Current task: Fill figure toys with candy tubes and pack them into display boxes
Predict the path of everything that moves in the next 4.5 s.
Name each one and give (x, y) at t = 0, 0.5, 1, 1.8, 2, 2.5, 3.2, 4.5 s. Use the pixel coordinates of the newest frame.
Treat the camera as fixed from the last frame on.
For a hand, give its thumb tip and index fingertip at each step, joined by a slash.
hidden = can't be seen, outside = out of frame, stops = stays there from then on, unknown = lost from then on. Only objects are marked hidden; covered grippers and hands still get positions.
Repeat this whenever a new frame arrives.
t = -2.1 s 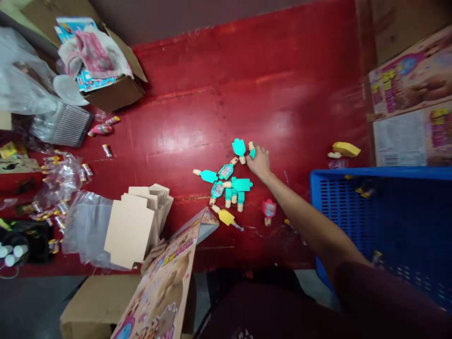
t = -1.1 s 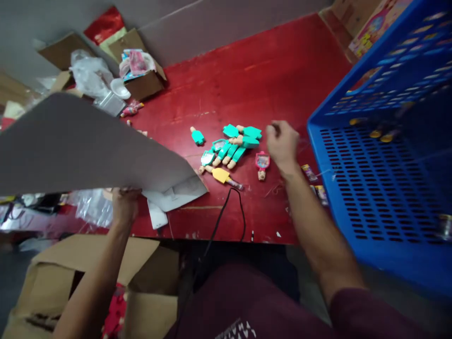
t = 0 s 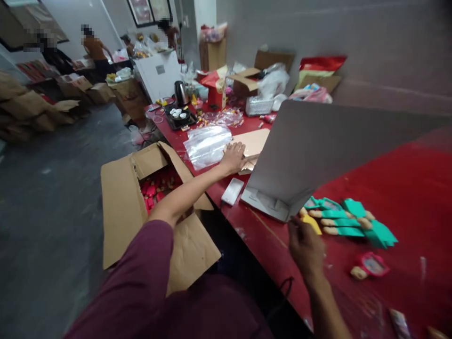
brown slotted cardboard insert: (251, 144) (247, 125) (220, 185) (270, 215) (268, 230) (289, 222) (277, 201) (267, 205)
left hand: (242, 160)/(242, 148) (234, 143)/(233, 141) (211, 224)/(203, 197) (290, 218)/(280, 207) (294, 231)/(281, 220) (278, 206)/(260, 186) (262, 194)/(263, 178) (263, 198)/(263, 194)
right hand: (291, 225)/(289, 219) (293, 239)/(289, 235) (232, 202)/(225, 197) (312, 228)/(320, 212) (316, 228)/(345, 203) (346, 240)/(326, 228) (312, 219)/(312, 202) (281, 201)/(279, 200)

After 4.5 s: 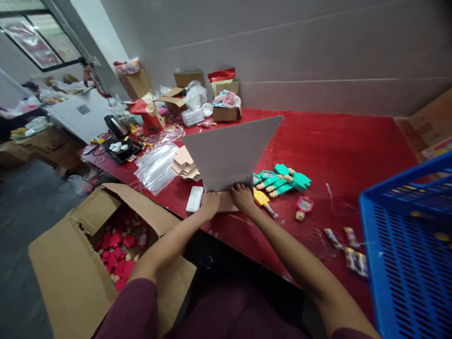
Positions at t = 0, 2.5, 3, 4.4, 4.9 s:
brown slotted cardboard insert: (225, 201) (233, 207) stops
red bear figure toy: hidden (123, 221) (215, 223) (233, 235) (231, 232)
candy tube with yellow cap: hidden (330, 218) (237, 232) (331, 235) (334, 242)
left hand: (217, 198)/(217, 193) (130, 210)/(129, 211) (214, 202)/(213, 207) (234, 222)/(235, 221) (229, 222)/(229, 218)
right hand: (231, 193)/(230, 192) (321, 217)/(324, 212) (234, 239)/(233, 227) (358, 217)/(363, 216) unknown

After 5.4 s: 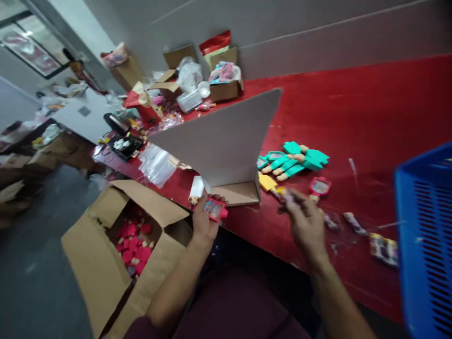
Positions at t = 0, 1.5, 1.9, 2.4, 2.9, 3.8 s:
red bear figure toy: (213, 208) (211, 231) (215, 232) (218, 230) (218, 228) (230, 190)
left hand: (207, 189)/(211, 196) (210, 213)/(211, 217) (216, 214)/(217, 217) (219, 211)/(218, 213) (222, 209)/(222, 211) (250, 213)/(244, 199)

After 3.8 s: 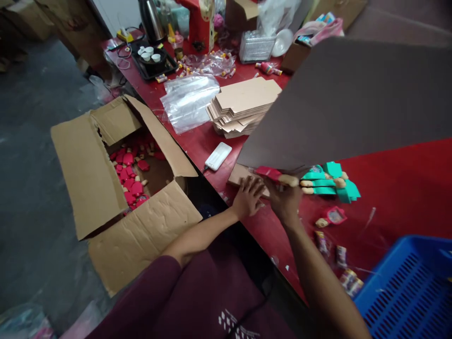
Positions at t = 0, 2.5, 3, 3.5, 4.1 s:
red bear figure toy: (272, 174) (251, 159) stops
red bear figure toy: hidden (147, 168) (237, 204) (301, 230) (303, 240)
candy tube with yellow cap: hidden hidden (327, 223) (308, 243) (344, 257)
left hand: (263, 202)/(263, 187) (157, 172)/(157, 162) (289, 227)/(290, 216) (292, 240)/(301, 221) (316, 256)/(308, 239)

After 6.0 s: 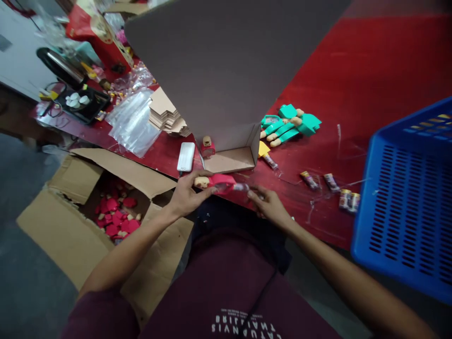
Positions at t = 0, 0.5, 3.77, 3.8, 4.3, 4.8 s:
red bear figure toy: (219, 181) (209, 162) (203, 162) stops
red bear figure toy: hidden hidden (171, 206) (176, 206) (182, 218) (196, 213)
candy tube with yellow cap: hidden hidden (194, 212) (199, 211) (207, 218) (218, 214)
left hand: (214, 186)/(210, 175) (204, 169)/(208, 164) (163, 189)/(169, 196) (167, 189)/(173, 196) (165, 204)/(171, 202) (185, 197)/(188, 195)
right hand: (249, 190)/(247, 192) (252, 186)/(250, 189) (199, 217)/(197, 207) (202, 217)/(200, 208) (201, 223)/(206, 216) (217, 220)/(217, 218)

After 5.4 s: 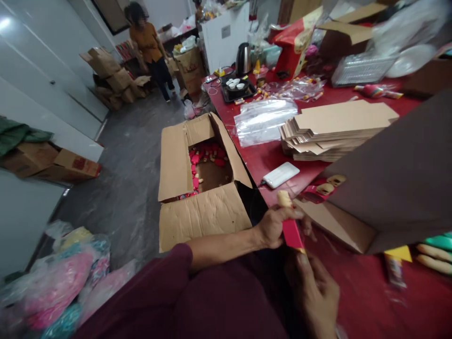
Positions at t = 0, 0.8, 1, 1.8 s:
red bear figure toy: (292, 233) (334, 210) (318, 208) (320, 191)
candy tube with yellow cap: (302, 255) (305, 202) (299, 201) hidden
left hand: (298, 215)/(295, 217) (292, 204)/(293, 194) (292, 202)/(295, 196) (295, 199)/(296, 196)
right hand: (295, 254)/(288, 252) (330, 216)/(338, 214) (319, 211)/(324, 208) (318, 201)/(320, 195)

